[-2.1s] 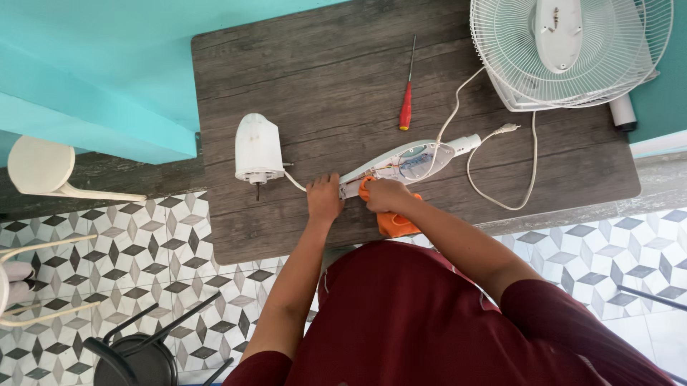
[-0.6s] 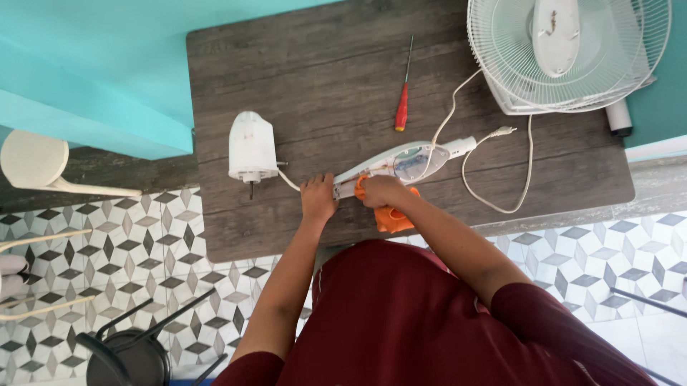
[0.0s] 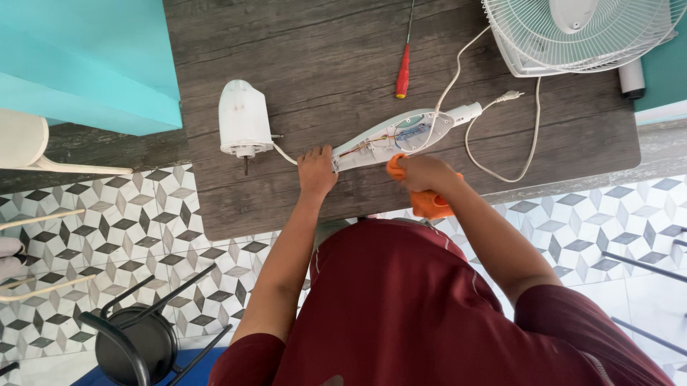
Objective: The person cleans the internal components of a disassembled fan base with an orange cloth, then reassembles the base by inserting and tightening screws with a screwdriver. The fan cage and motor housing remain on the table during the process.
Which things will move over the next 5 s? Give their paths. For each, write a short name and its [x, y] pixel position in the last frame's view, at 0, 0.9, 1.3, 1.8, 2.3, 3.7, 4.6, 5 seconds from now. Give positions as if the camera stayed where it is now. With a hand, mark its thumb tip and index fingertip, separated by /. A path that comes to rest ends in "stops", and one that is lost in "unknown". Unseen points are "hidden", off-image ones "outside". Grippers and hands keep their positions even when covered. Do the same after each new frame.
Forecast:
orange cloth: [425, 196] [407, 184] [408, 187] [403, 189] [397, 191] [428, 174] [438, 175] [442, 184]
right hand: [402, 185]/[400, 168] [387, 175]/[386, 162] [388, 176]/[387, 164] [386, 175]/[385, 158] [381, 177]/[383, 167] [409, 160]/[413, 145] [423, 161]/[422, 142] [427, 168]/[428, 153]

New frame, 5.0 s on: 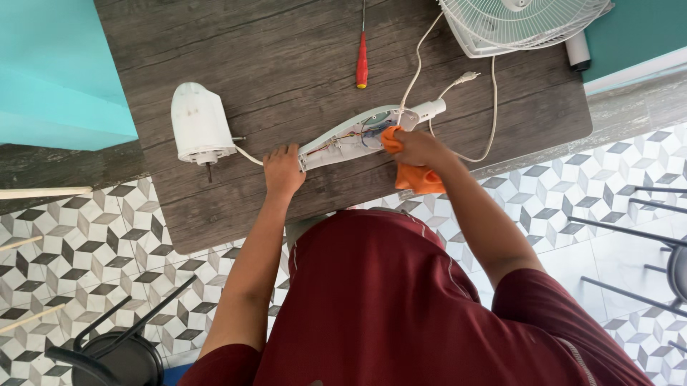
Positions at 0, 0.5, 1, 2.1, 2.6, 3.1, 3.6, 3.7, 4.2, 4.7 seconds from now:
orange cloth: [413, 172] [402, 169] [444, 162] [416, 167] [435, 154] [426, 153] [430, 160] [429, 165] [352, 145] [351, 150]
right hand: [397, 157]/[397, 141] [386, 155]/[388, 146] [431, 146]/[434, 131] [402, 154]/[403, 137] [422, 142]/[420, 124] [410, 138]/[411, 125] [413, 143]/[416, 125] [413, 147]/[412, 129] [328, 154]/[319, 151] [329, 161]/[319, 154]

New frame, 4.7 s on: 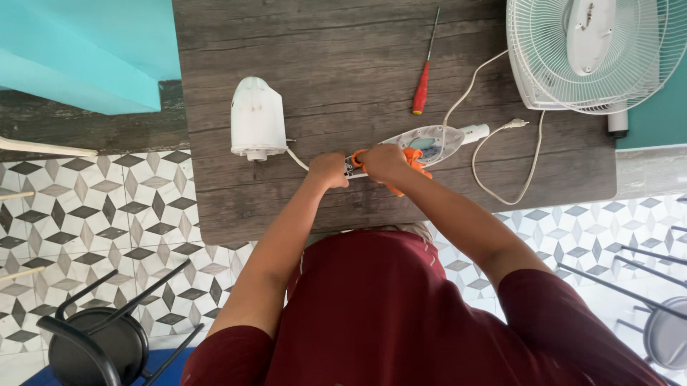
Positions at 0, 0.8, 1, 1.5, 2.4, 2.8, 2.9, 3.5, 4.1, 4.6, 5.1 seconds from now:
orange cloth: [401, 169] [403, 172] [406, 169] [412, 172] [420, 165] [423, 166] [422, 165] [461, 151] [433, 163] [458, 151] [449, 152]
right hand: [378, 176]/[368, 167] [383, 165]/[374, 156] [383, 166]/[376, 156] [396, 155]/[390, 143] [396, 163]/[390, 151] [399, 158]/[394, 149] [397, 156]/[394, 148] [458, 130]/[450, 115] [419, 154]/[413, 146] [459, 134]/[445, 117] [438, 146]/[427, 135]

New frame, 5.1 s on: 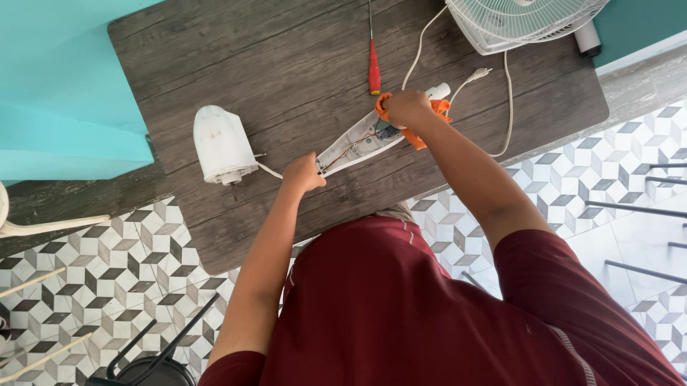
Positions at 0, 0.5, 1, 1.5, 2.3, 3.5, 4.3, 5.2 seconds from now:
orange cloth: [416, 122] [419, 127] [437, 112] [425, 126] [423, 128] [445, 126] [438, 133] [423, 202]
right hand: [403, 120]/[391, 112] [407, 126]/[388, 114] [420, 103]/[408, 92] [405, 129]/[402, 124] [400, 128]/[399, 125] [428, 121]/[421, 113] [419, 132]/[418, 126] [407, 193]/[396, 182]

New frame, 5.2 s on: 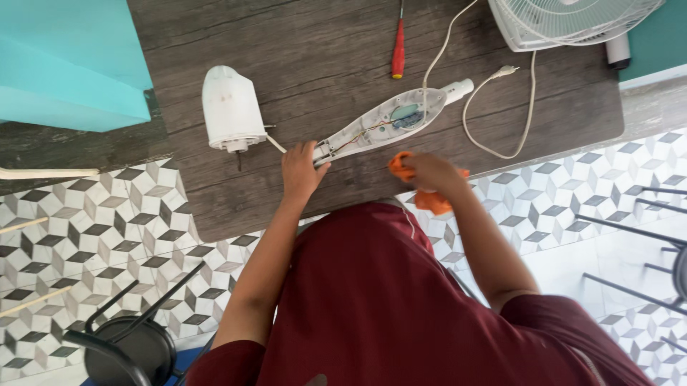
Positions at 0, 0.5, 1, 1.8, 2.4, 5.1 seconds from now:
orange cloth: [429, 191] [465, 163] [459, 162] stops
open white fan base housing with wiring: [386, 122] [391, 126] [394, 126] [396, 125] [397, 128] [409, 111]
left hand: [330, 165]/[316, 143] [335, 168]/[321, 151] [331, 167]/[322, 148] [331, 166]/[324, 147] [331, 167]/[324, 148] [345, 132]/[333, 130]
right hand: [414, 180]/[404, 168] [452, 165]/[445, 148] [447, 128]/[438, 117] [422, 124]/[421, 124] [418, 130]/[418, 127] unknown

